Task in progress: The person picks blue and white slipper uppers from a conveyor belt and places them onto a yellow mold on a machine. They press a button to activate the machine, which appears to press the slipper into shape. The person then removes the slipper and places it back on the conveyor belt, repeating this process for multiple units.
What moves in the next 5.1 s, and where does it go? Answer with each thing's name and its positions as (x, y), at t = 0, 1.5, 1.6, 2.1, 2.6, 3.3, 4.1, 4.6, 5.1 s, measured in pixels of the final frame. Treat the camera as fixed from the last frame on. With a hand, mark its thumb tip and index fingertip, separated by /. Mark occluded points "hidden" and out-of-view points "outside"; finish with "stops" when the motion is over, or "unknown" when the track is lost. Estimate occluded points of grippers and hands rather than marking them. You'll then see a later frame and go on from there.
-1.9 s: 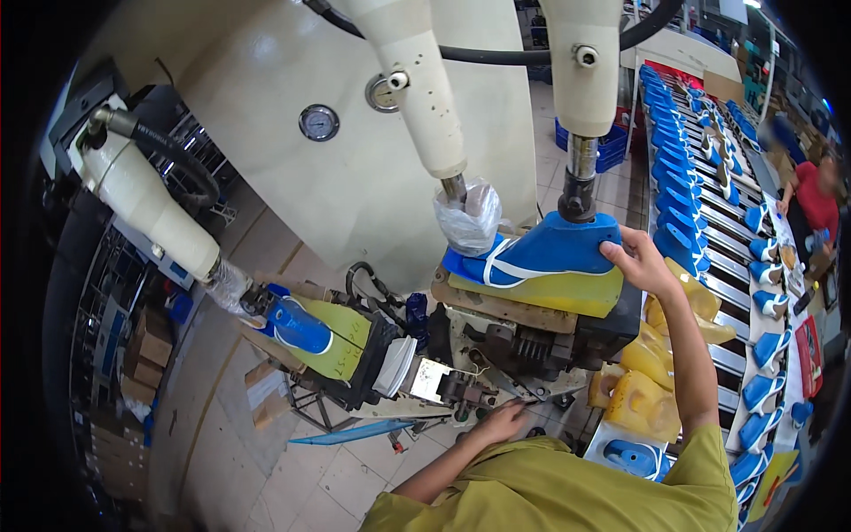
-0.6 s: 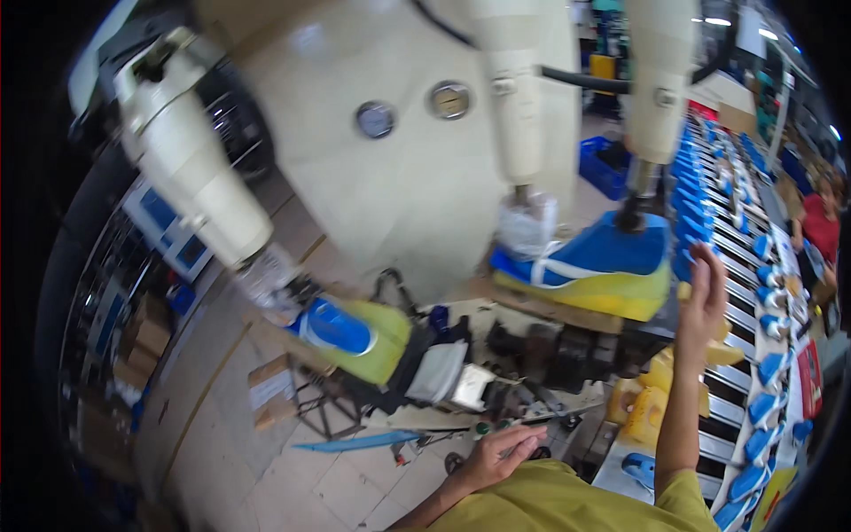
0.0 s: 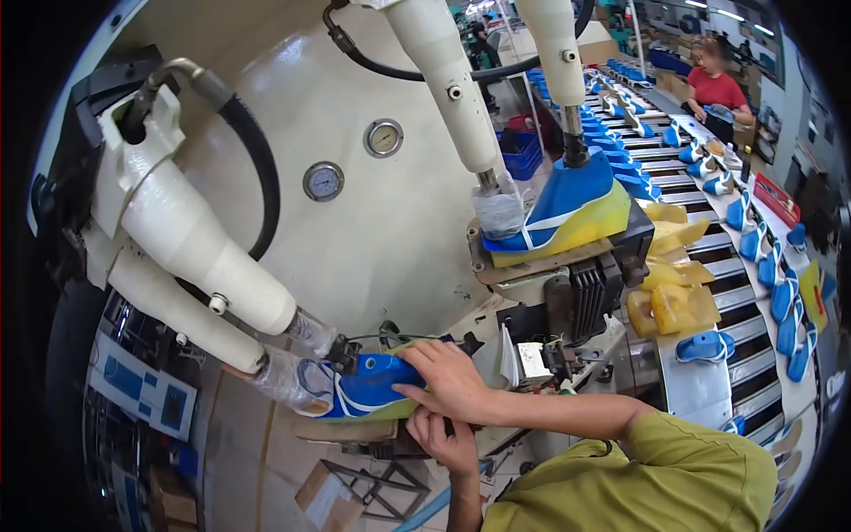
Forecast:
white-strapped sandal on blue last: (375, 382) (475, 448) (520, 432) (662, 365) (754, 352) (799, 393) (804, 379) stops
white-strapped sandal on blue last: hidden hidden hidden (778, 445) (778, 445) (778, 445) (780, 441) (774, 439) (717, 418)
dark blue plastic toe cover: (316, 386) (393, 402) (455, 371) (714, 417) (711, 411) (708, 401) stops
left hand: (457, 406)/(441, 396) (426, 455)/(474, 416) (467, 421)/(530, 396) (663, 338)/(689, 341) (751, 319)/(758, 349) (698, 307)/(695, 307) (701, 357)/(691, 343) (714, 369)/(714, 359) (697, 388)/(694, 382)
right hand: (400, 388)/(402, 355) (457, 393)/(447, 372) (513, 358)/(509, 341) (728, 413)/(729, 417) (755, 387)/(739, 375) (798, 404)/(793, 420) (768, 437)/(787, 443) (791, 439)/(786, 446) (739, 410)/(723, 404)

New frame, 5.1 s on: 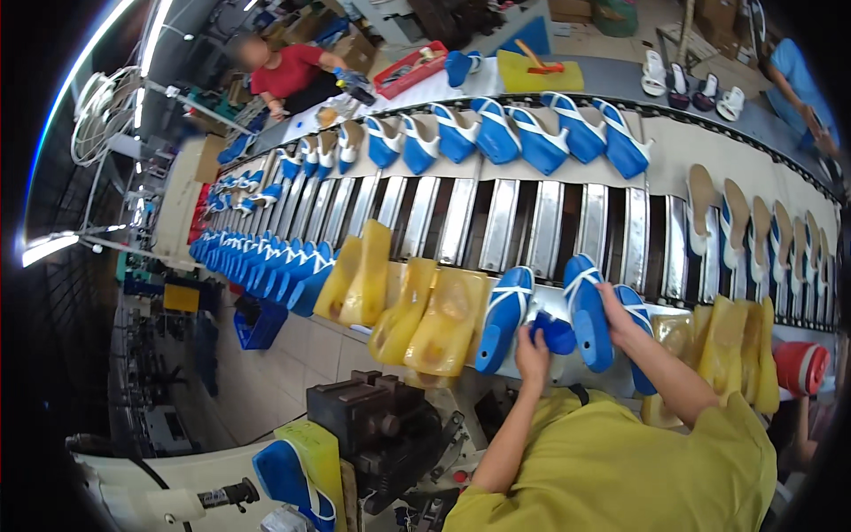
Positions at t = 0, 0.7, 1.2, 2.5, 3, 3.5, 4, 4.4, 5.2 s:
white-strapped sandal on blue last: (504, 318) (504, 318) (504, 318) (487, 360) (451, 466) outside outside outside outside
white-strapped sandal on blue last: (588, 313) (578, 353) (578, 353) (578, 353) (578, 353) (578, 353) hidden hidden hidden
dark blue plastic toe cover: (553, 332) (568, 321) (577, 250) (456, 274) (377, 449) outside outside outside outside
left hand: (539, 328)/(531, 325) (553, 315)/(547, 312) (489, 312)/(491, 309) (458, 358)/(487, 347) (420, 477)/(431, 445) outside outside outside outside
right hand: (598, 281)/(578, 295) (591, 298)/(588, 261) (595, 256)/(590, 240) (484, 252)/(463, 230) (402, 418)/(360, 417) outside outside outside outside

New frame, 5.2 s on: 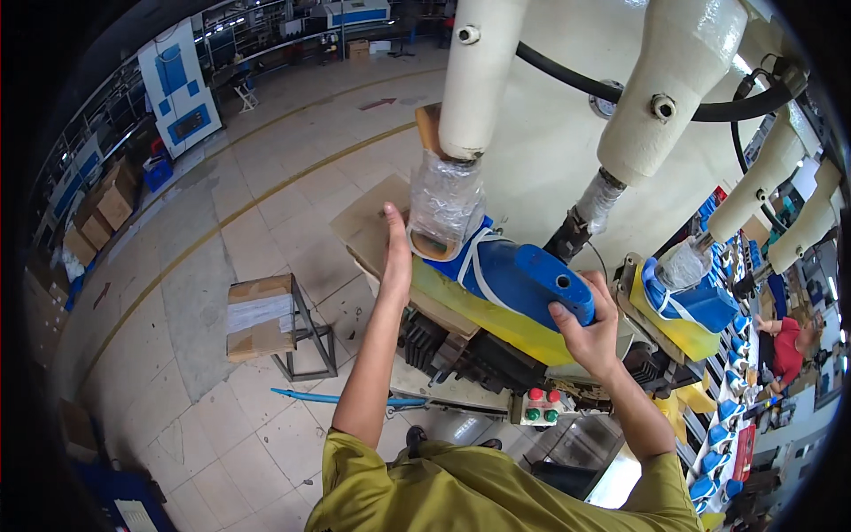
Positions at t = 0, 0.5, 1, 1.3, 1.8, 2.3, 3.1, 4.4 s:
left hand: (384, 206)/(404, 211) (371, 203)/(380, 207) (367, 211)/(386, 208) (373, 216)/(399, 214) (379, 219)/(395, 217) (383, 233)/(413, 232) (381, 222)/(391, 224) (510, 434)/(521, 409)
right hand: (551, 306)/(562, 276) (559, 311)/(569, 284) (574, 302)/(575, 288) (576, 303)/(577, 289) (578, 294)/(578, 287) (585, 296)/(585, 300) (619, 327)/(604, 298) (569, 310)/(573, 298)

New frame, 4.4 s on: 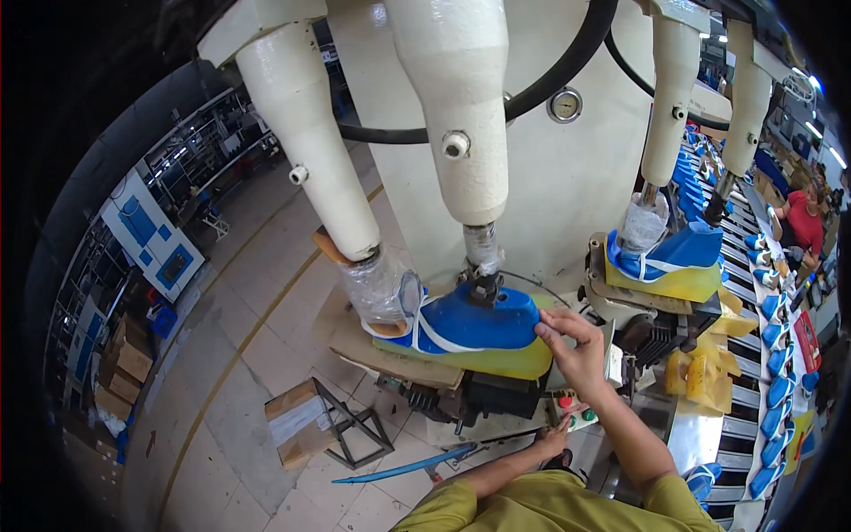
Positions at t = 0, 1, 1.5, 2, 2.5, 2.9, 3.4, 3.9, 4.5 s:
white-strapped sandal on blue last: (678, 253) (658, 258) (663, 310) (687, 382) (686, 416) (746, 420) (764, 509) (758, 511) (764, 503)
white-strapped sandal on blue last: (476, 321) (502, 319) (502, 319) (502, 319) hidden hidden hidden hidden hidden
white-strapped sandal on blue last: (701, 481) (701, 481) (701, 481) (701, 481) (701, 481) (701, 481) (701, 481) (671, 489) (671, 495)
dark blue plastic toe cover: (622, 255) (622, 255) (640, 268) (696, 265) (684, 451) (690, 452) (698, 454) stops
left hand: (566, 445)/(568, 418) (689, 293)/(684, 281) (644, 285)/(680, 280) (675, 354)/(708, 378) (689, 385)/(698, 416) (750, 403)/(744, 427) (694, 507)/(700, 501) (680, 487)/(684, 470) (684, 486)/(660, 496)
right hand: (539, 330)/(540, 316) (694, 250)/(701, 232) (712, 280)/(709, 269) (712, 256)/(715, 254) (696, 454)/(696, 453) (733, 460)/(718, 444) (755, 518)/(745, 529) (736, 529)/outside outside

